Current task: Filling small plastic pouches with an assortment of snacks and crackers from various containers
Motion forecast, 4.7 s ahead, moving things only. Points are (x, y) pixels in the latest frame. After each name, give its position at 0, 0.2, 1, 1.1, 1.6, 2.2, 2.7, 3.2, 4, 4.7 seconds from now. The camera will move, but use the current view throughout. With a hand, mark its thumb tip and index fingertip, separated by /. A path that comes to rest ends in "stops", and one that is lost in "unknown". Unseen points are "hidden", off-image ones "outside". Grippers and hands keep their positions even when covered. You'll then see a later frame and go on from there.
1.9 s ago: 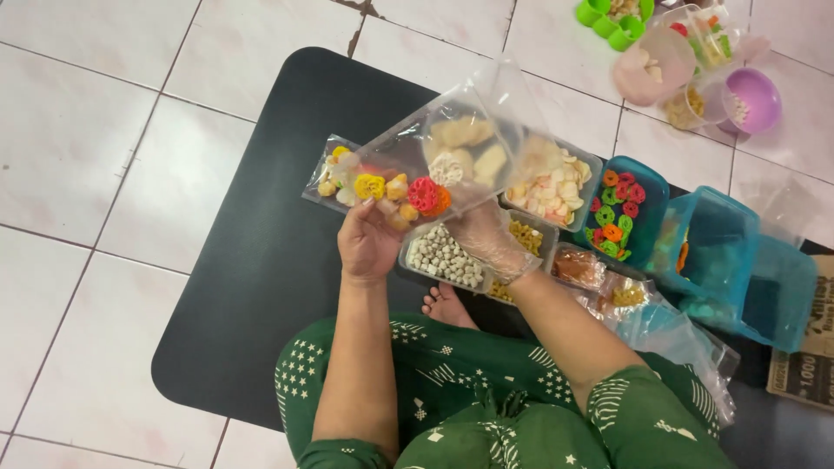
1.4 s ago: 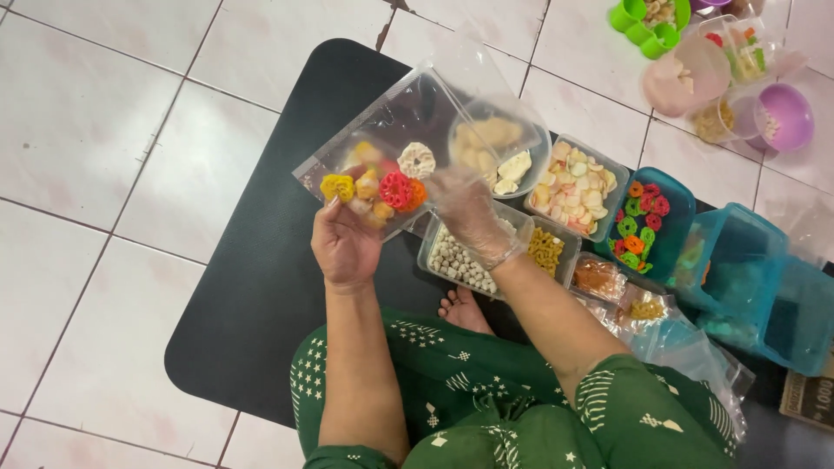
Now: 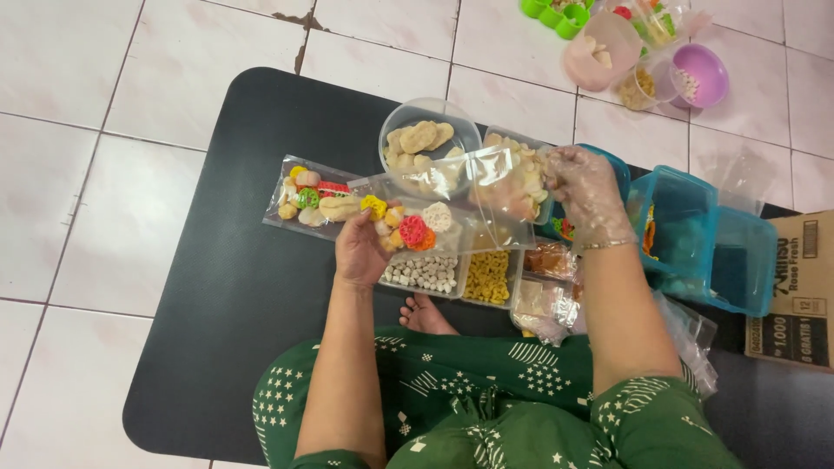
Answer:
clear plastic pouch with colorful crackers: (446, 206) (445, 208) (441, 214) (442, 214) (445, 213) (445, 214) (446, 212) (447, 215) (398, 169) (398, 172)
left hand: (360, 210)/(390, 201) (361, 212)/(389, 202) (362, 215)/(387, 208) (365, 215)/(390, 208) (368, 214)/(390, 207) (367, 215)/(389, 208) (368, 216)/(392, 208) (375, 220)/(400, 215) (350, 211)/(351, 207) (351, 212)/(351, 207)
right hand: (550, 167)/(550, 155) (536, 192)/(532, 175) (514, 195)/(500, 170) (512, 196)/(494, 174) (533, 192)/(520, 173) (520, 201)/(509, 190) (509, 196)/(513, 170) (504, 215)/(500, 204) (475, 244)/(471, 237) (425, 253)/(429, 254)

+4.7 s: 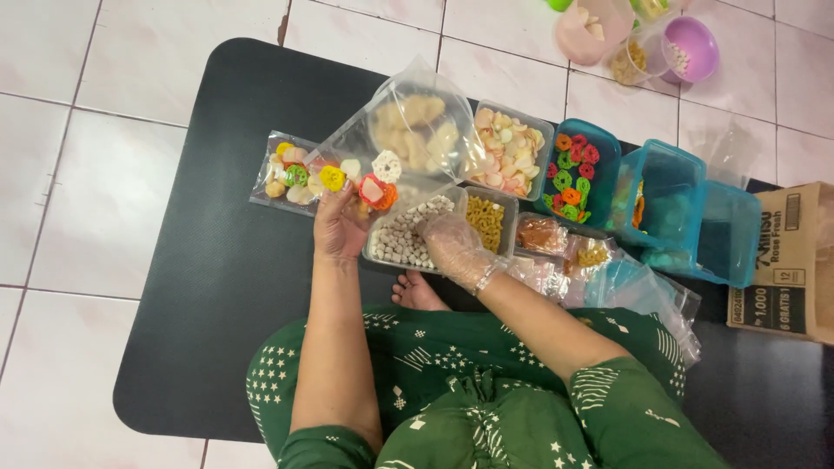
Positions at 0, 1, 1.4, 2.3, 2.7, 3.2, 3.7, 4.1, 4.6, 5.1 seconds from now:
clear plastic pouch with colorful crackers: (395, 143) (425, 174) (420, 174) (423, 177) (426, 176) (427, 178) (426, 173) stops
pink-rimmed cracker: (371, 190) (391, 204) stops
small white oval cracker: hidden hidden hidden hidden (496, 166) (476, 190) (425, 212) stops
left hand: (346, 183)/(346, 179) (368, 193)/(368, 175) (367, 194)/(366, 175) (371, 195)/(370, 184) (375, 194)/(373, 185) (376, 194)/(374, 186) (370, 192)/(369, 182) stops
right hand: (421, 229)/(425, 229) (509, 169)/(518, 160) (517, 154)/(529, 148) (505, 162)/(503, 157) (504, 164)/(505, 155) (481, 169)/(484, 162) (545, 144)/(550, 147) (510, 172)/(515, 163) (488, 155)/(497, 158) (496, 154)/(508, 142)

